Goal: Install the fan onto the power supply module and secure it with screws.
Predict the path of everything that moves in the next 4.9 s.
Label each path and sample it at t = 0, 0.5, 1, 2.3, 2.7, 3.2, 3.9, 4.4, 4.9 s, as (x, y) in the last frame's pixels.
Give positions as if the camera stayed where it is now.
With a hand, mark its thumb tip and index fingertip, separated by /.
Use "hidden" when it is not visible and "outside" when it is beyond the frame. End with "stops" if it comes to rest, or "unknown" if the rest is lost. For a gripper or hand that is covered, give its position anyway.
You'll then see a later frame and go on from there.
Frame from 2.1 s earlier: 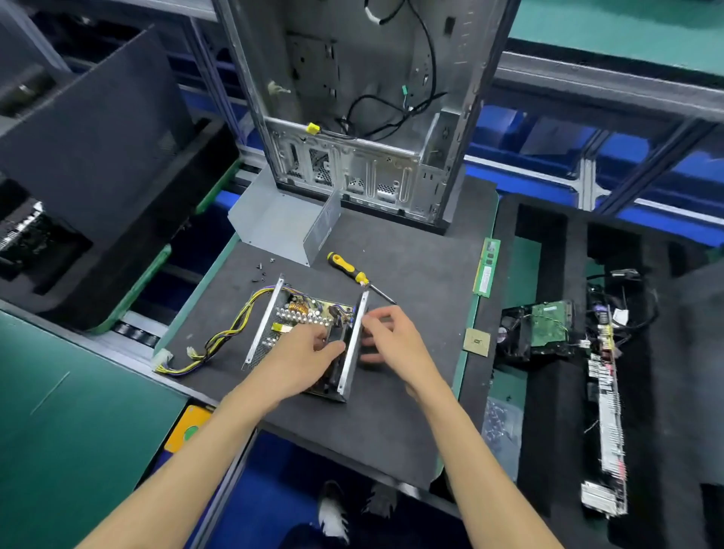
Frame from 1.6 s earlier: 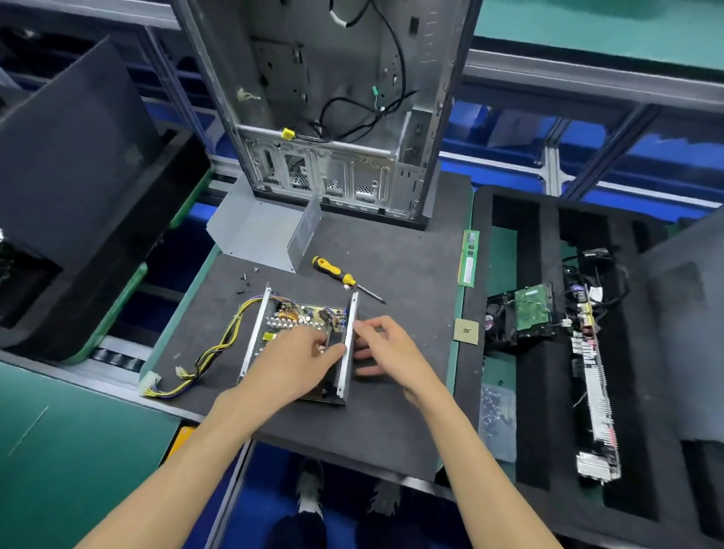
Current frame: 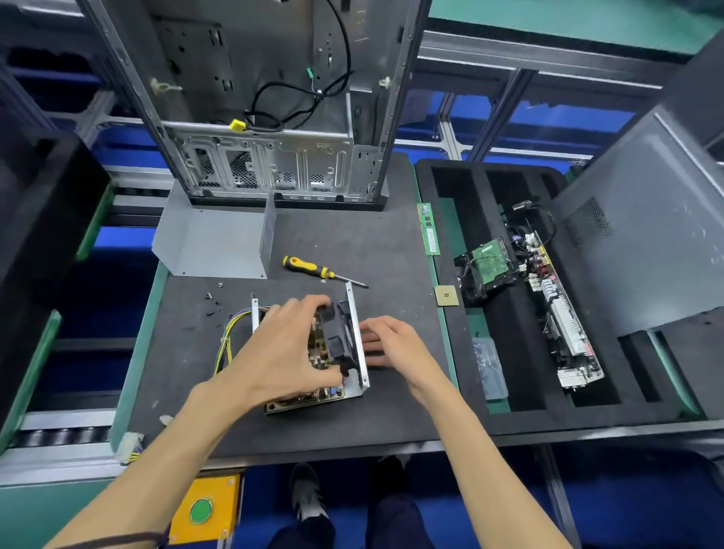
black cooling fan: (337, 340) (348, 354) stops
left hand: (341, 372)/(332, 304) (350, 389)/(347, 323) (356, 387)/(348, 302) (315, 281)/(324, 283) (308, 286)/(321, 293) (318, 300)/(333, 302) (322, 310)/(337, 308) (316, 302)/(336, 301) (319, 302)/(331, 304)
right hand: (368, 322)/(355, 329) (366, 322)/(354, 328) (342, 345)/(352, 325) (335, 319)/(341, 289) (336, 320)/(336, 294) stops

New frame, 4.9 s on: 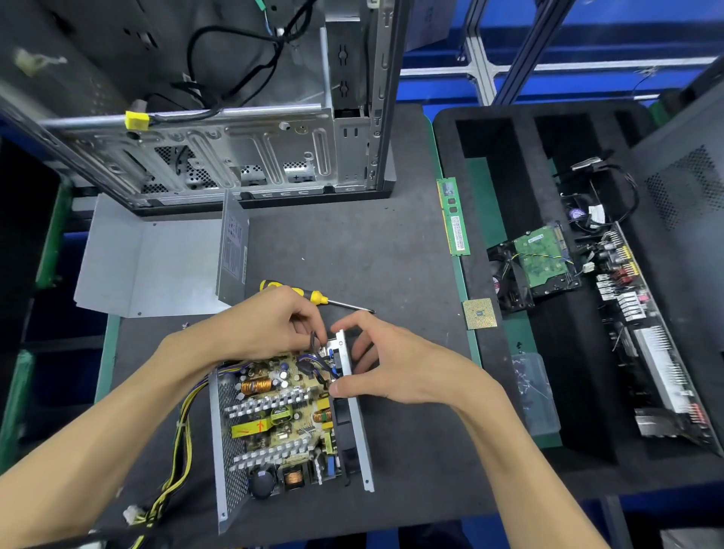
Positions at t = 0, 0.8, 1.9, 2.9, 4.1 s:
left hand: (310, 341)/(325, 346) (310, 343)/(323, 350) (306, 344)/(315, 346) (343, 499)/(337, 392) (355, 497)/(337, 388)
right hand: (326, 390)/(331, 332) (325, 392)/(332, 336) (325, 391)/(333, 335) (353, 370)/(343, 343) (342, 399)/(346, 369)

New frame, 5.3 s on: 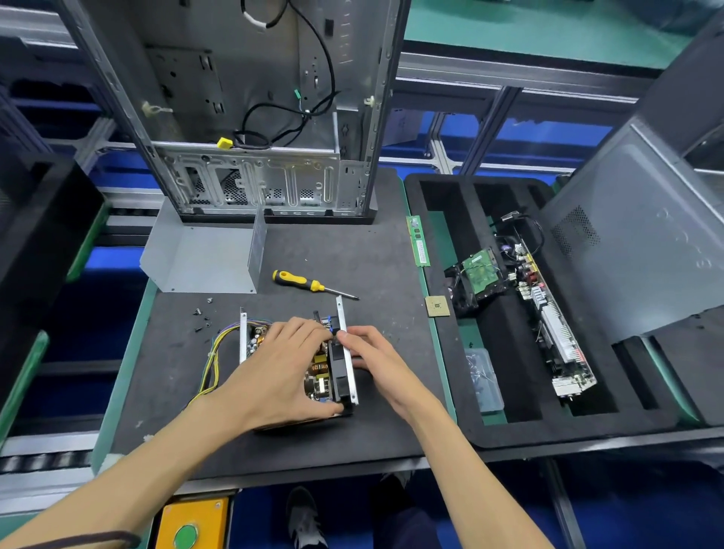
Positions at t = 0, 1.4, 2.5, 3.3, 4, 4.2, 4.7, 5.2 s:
yellow and gray screwdriver: (315, 285) (315, 285) (315, 285) (315, 285) (315, 286) (313, 285) (316, 233) (226, 260)
left hand: (344, 407)/(334, 339) (345, 410)/(340, 342) (344, 359)/(329, 350) (358, 361)/(329, 367) (297, 291)/(305, 290) (299, 290)/(304, 288) (303, 277)/(311, 277) (186, 307)/(199, 300)
right hand: (335, 334)/(338, 334) (336, 335)/(338, 334) (347, 333)/(341, 336) (348, 330)/(341, 337) (322, 282)/(330, 279) (302, 292)/(312, 281) (326, 229)/(323, 243) (186, 251)/(213, 268)

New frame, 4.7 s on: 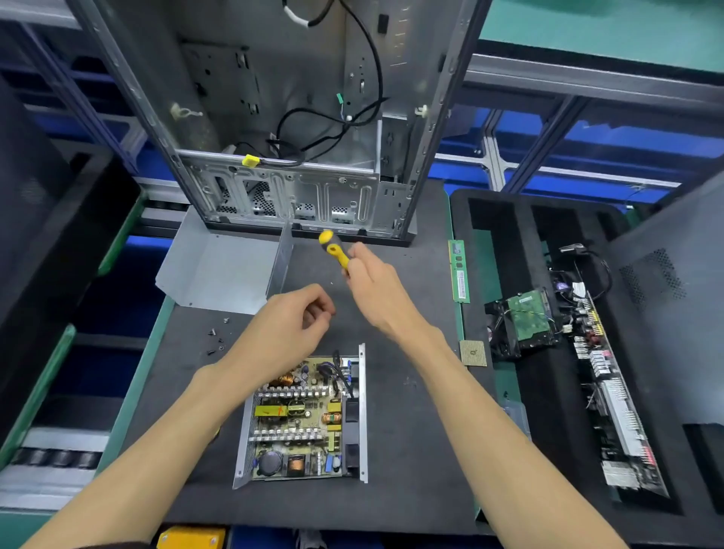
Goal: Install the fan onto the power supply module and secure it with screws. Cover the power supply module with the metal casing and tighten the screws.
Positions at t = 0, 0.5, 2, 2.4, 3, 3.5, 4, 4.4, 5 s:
power supply module with yellow and black cables: (302, 417) (302, 417) (304, 415) (314, 428) (357, 392) (329, 391) stops
black cooling fan: (351, 432) (351, 432) hidden (349, 443) (364, 403) (329, 403) stops
yellow and gray screwdriver: (344, 263) (227, 294) (405, 356) (403, 377) (408, 315) (357, 315) (347, 323) (358, 317) (360, 315)
left hand: (324, 316)/(332, 318) (196, 336)/(210, 331) (379, 412)/(337, 428) (370, 426)/(332, 442) (366, 383)/(338, 402) (327, 388)/(295, 411) (253, 347)/(283, 344) (277, 346)/(286, 335) (295, 359)/(292, 348)
right hand: (354, 263)/(350, 278) (196, 285)/(225, 302) (384, 336)/(402, 361) (371, 360)/(378, 367) (352, 321)/(395, 322) (370, 265)/(341, 320) (367, 279)/(340, 311) (380, 278)/(352, 305) (381, 276)/(353, 304)

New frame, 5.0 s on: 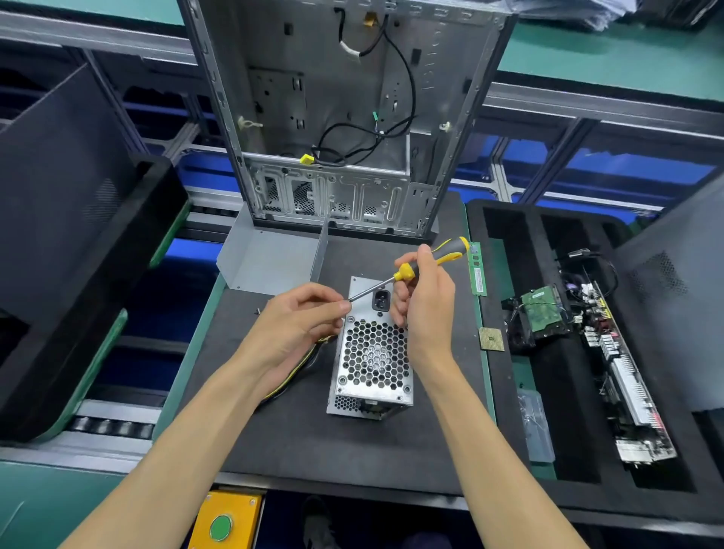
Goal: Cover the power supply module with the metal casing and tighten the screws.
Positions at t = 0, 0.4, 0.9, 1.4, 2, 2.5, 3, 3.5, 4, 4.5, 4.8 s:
yellow and gray screwdriver: (406, 272) (409, 270) (407, 270) (406, 269) (404, 268) (409, 269) (415, 268) (415, 268) (409, 269) (376, 267) (365, 263)
small black screw: (347, 300) (347, 293) (345, 293) (342, 286) (342, 285) (345, 287) (344, 283) (344, 286) (346, 307) (347, 315) (347, 317)
left hand: (349, 311)/(344, 306) (343, 301)/(349, 296) (343, 301)/(341, 289) (340, 297)/(342, 289) (335, 292)/(337, 282) (342, 293)/(345, 285) (335, 278)/(324, 281) (355, 352)/(364, 347) (357, 353)/(359, 346) stops
right hand: (419, 248)/(395, 270) (422, 248)/(398, 268) (422, 248)/(397, 265) (420, 246)/(394, 263) (418, 246)/(393, 263) (422, 247)/(396, 264) (430, 247)/(403, 262) (429, 247)/(404, 263) (421, 243)/(398, 266) (371, 243)/(366, 264) (350, 247)/(335, 243)

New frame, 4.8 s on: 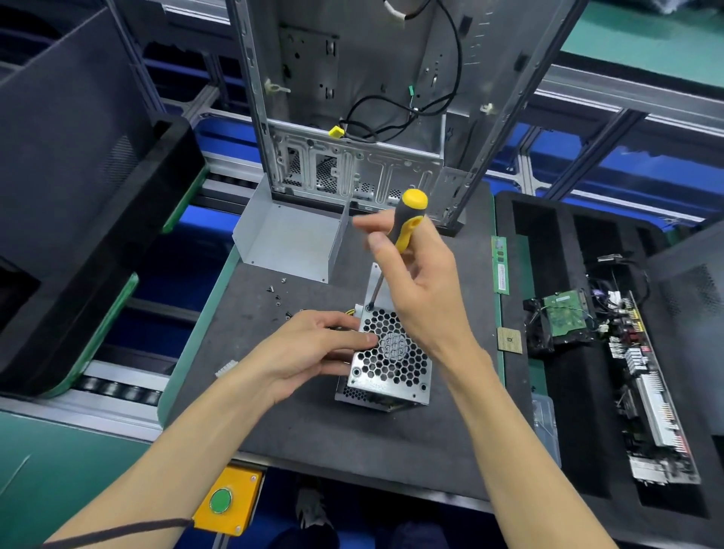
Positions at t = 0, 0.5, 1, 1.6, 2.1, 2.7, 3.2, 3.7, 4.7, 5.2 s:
yellow and gray screwdriver: (395, 251) (378, 253) (383, 260) (381, 260) (380, 263) (380, 258) (386, 264) (384, 264) (365, 252) (417, 257)
small black screw: hidden hidden hidden hidden hidden hidden hidden hidden (286, 311) (347, 279)
left hand: (377, 341)/(371, 334) (378, 343)/(376, 337) (379, 343)/(375, 337) (378, 341)/(374, 339) (379, 342)/(375, 341) (377, 342)/(375, 340) (380, 341)/(375, 342) (302, 302)/(311, 311) (287, 315)/(287, 312) (337, 287)/(344, 281)
right hand: (380, 232)/(364, 226) (364, 228)/(367, 218) (397, 205)/(365, 195) (392, 198)/(368, 185) (388, 210)/(366, 193) (396, 203)/(369, 182) (384, 216)/(371, 213) (416, 197)/(421, 229) (393, 192)/(399, 219) (463, 213)/(464, 240)

